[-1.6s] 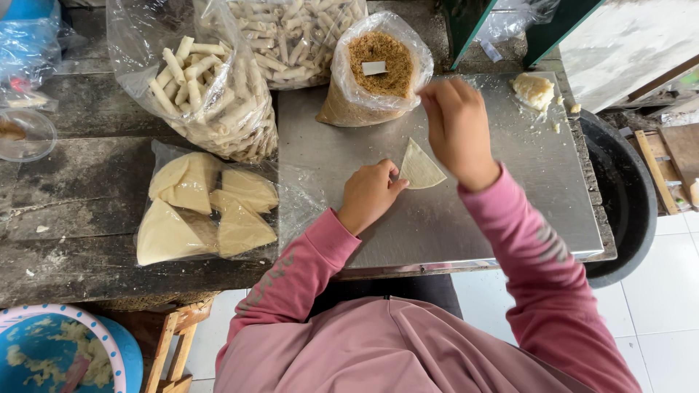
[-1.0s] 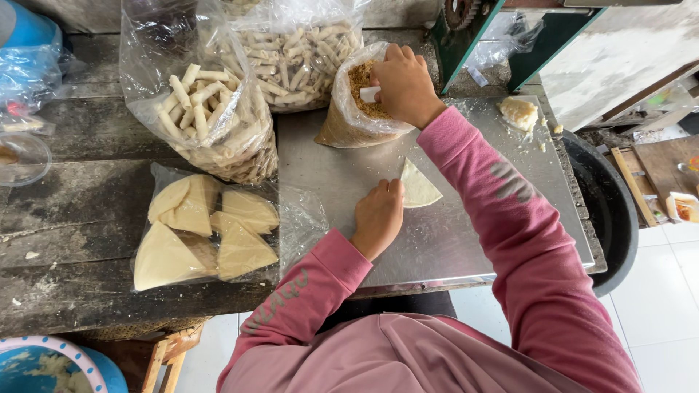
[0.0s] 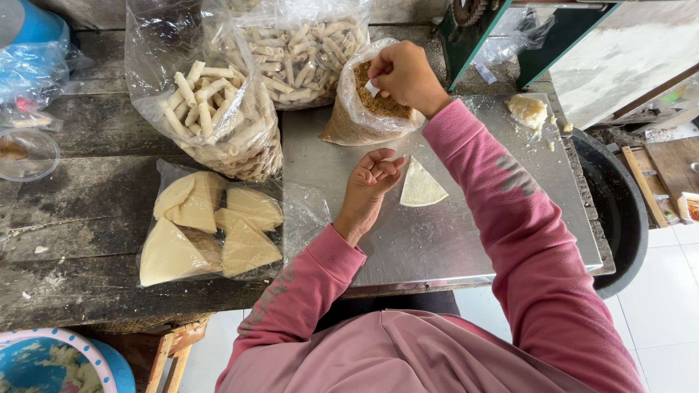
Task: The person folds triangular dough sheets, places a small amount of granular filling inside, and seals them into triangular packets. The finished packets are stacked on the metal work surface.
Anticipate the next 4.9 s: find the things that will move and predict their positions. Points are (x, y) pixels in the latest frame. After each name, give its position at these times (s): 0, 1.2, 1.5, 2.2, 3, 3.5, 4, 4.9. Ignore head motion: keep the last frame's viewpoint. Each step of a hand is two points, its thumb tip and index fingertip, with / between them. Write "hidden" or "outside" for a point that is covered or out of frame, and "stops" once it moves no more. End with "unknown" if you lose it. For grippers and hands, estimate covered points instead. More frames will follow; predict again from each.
small white plastic scoop: (372, 87) (424, 187) (425, 186) (429, 91) (370, 96) stops
left hand: (399, 175)/(392, 154) (412, 203)/(404, 197) (413, 204)/(404, 197) stops
right hand: (374, 80)/(375, 77) (431, 178)/(428, 173) (438, 184)/(428, 178) (458, 85)/(460, 81) (451, 193)/(459, 185) (449, 193)/(453, 190) (447, 193)/(452, 192) (443, 192)/(449, 190)

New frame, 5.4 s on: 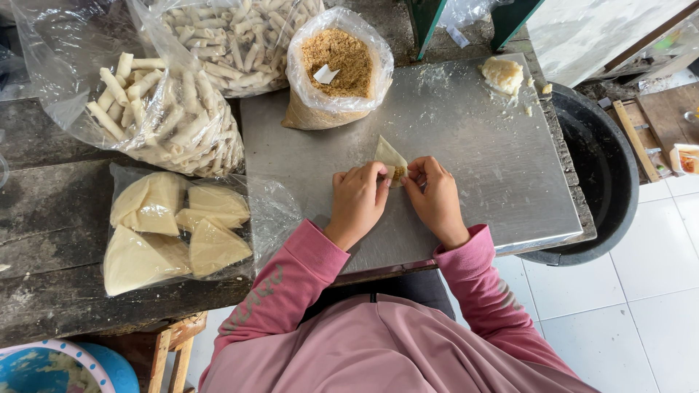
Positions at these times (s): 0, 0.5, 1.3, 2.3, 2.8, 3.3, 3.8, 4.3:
left hand: (389, 180)/(383, 173) (392, 189)/(392, 177) (391, 171)/(383, 172) (392, 173)/(381, 169) (387, 168)/(379, 169) (384, 171)/(380, 170) (384, 169)/(378, 165) (378, 164)/(374, 160)
right hand: (404, 178)/(413, 169) (400, 178)/(400, 168) (393, 167)/(394, 163) (395, 167)/(398, 161) (392, 165)/(396, 161) (393, 171)/(394, 163) (392, 170)/(393, 161) (404, 166)/(386, 163)

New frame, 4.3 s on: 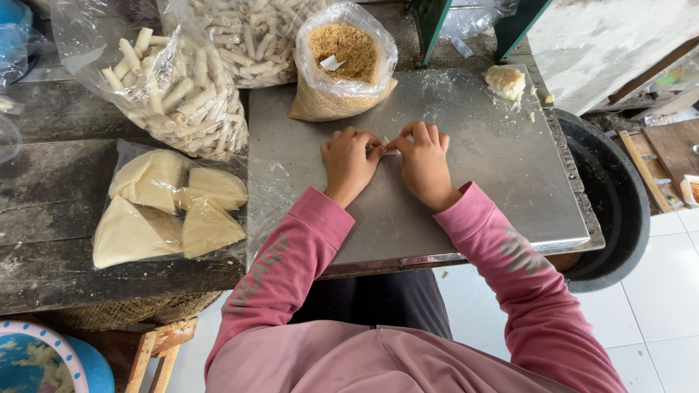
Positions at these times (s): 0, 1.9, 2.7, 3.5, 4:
left hand: (381, 148)/(377, 144) (222, 110)/(143, 69) (195, 255)/(195, 257) (183, 268)/(181, 271) (186, 270)/(185, 273)
right hand: (407, 151)/(389, 147) (419, 142)/(399, 118) (240, 214)/(217, 211) (201, 210)/(196, 196) (206, 212)/(216, 193)

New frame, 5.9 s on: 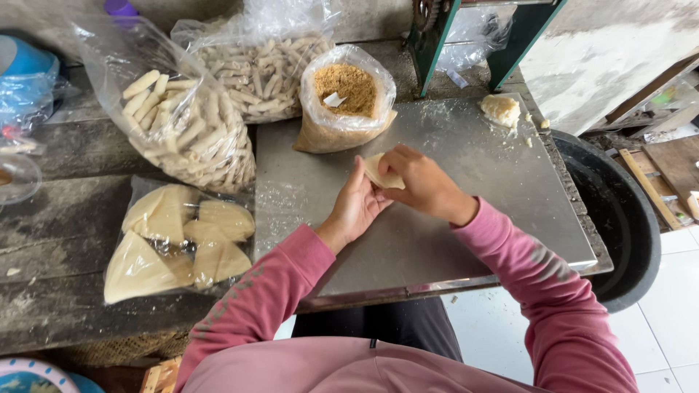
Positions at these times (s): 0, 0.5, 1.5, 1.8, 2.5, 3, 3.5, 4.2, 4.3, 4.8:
triangular dough sheet: hidden hidden hidden hidden (390, 174) (387, 170) (422, 141) (441, 126) stops
left hand: (358, 159)/(392, 161) (380, 180)/(390, 175) (361, 164)/(390, 164) (357, 161)/(392, 164) (386, 179)/(394, 171) (384, 178)/(390, 172) (381, 177)/(388, 178) (384, 180)/(391, 183) (384, 180)/(391, 183) (377, 173)/(391, 174)
right hand: (382, 192)/(387, 171) (447, 121)/(443, 119) (422, 146)/(415, 133) (387, 181)/(385, 167) (395, 172)/(388, 168) (389, 174)/(386, 172) (431, 134)/(426, 130) (460, 137)/(440, 127) (461, 138)/(441, 127) (445, 142)/(435, 122)

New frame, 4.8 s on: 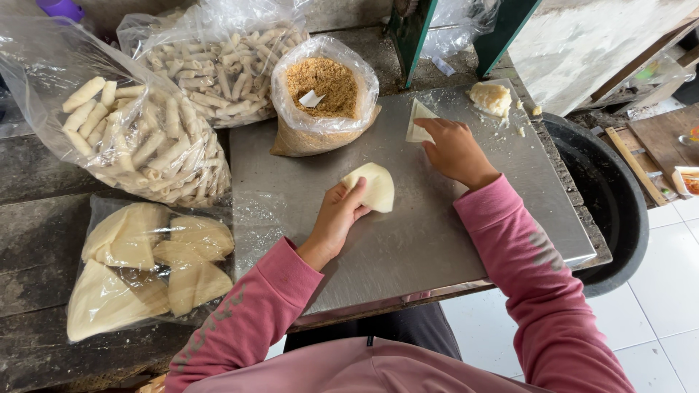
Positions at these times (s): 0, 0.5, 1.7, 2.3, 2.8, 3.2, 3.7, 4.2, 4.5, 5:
stack of triangular dough sheets: (371, 187) (368, 181) (365, 179) (364, 179) (359, 182) (356, 182) (360, 192) (365, 187) stops
triangular dough sheet: hidden hidden hidden hidden (364, 182) (361, 181) (363, 178) (426, 129) stops
left hand: (359, 179)/(374, 178) (344, 173)/(374, 171) (339, 171)/(370, 168) (341, 172)/(372, 170) (359, 185)/(370, 182) (359, 180)/(370, 183) (358, 180)/(370, 188) (354, 177)/(369, 182) stops
right hand: (428, 141)/(416, 121) (373, 193)/(369, 179) (373, 194)/(369, 187) (369, 193)/(368, 184) (369, 193)/(369, 182) (366, 197)/(365, 183) (367, 192)/(366, 180) (435, 124)/(428, 119) (436, 133)/(429, 128) (437, 140)/(429, 133)

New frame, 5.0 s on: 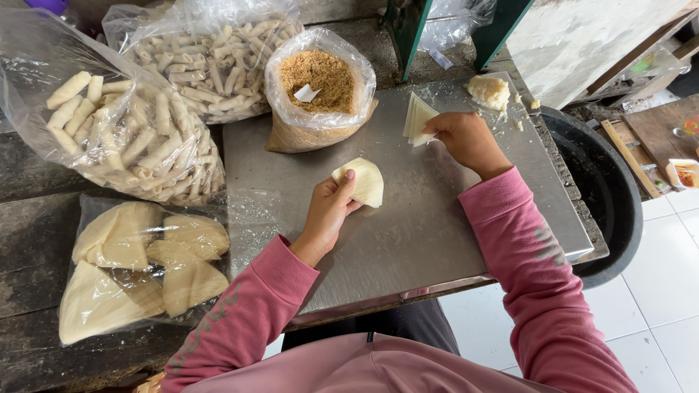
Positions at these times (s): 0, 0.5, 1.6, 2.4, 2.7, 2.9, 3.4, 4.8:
triangular dough sheet: hidden hidden (385, 169) (430, 128) (432, 127) (435, 126) (439, 132) hidden
left hand: (349, 172)/(364, 178) (330, 165)/(370, 166) (364, 189)/(367, 191) (360, 185)/(370, 182) (360, 184)/(370, 183) (361, 183)/(371, 182) (339, 165)/(376, 168) (368, 188)/(369, 178)
right hand: (435, 135)/(426, 127) (385, 179)/(384, 156) (391, 164)/(383, 160) (440, 135)/(429, 132) (441, 139)/(430, 135) (435, 150)/(426, 136) (374, 195)/(373, 179) (374, 189)/(366, 185)

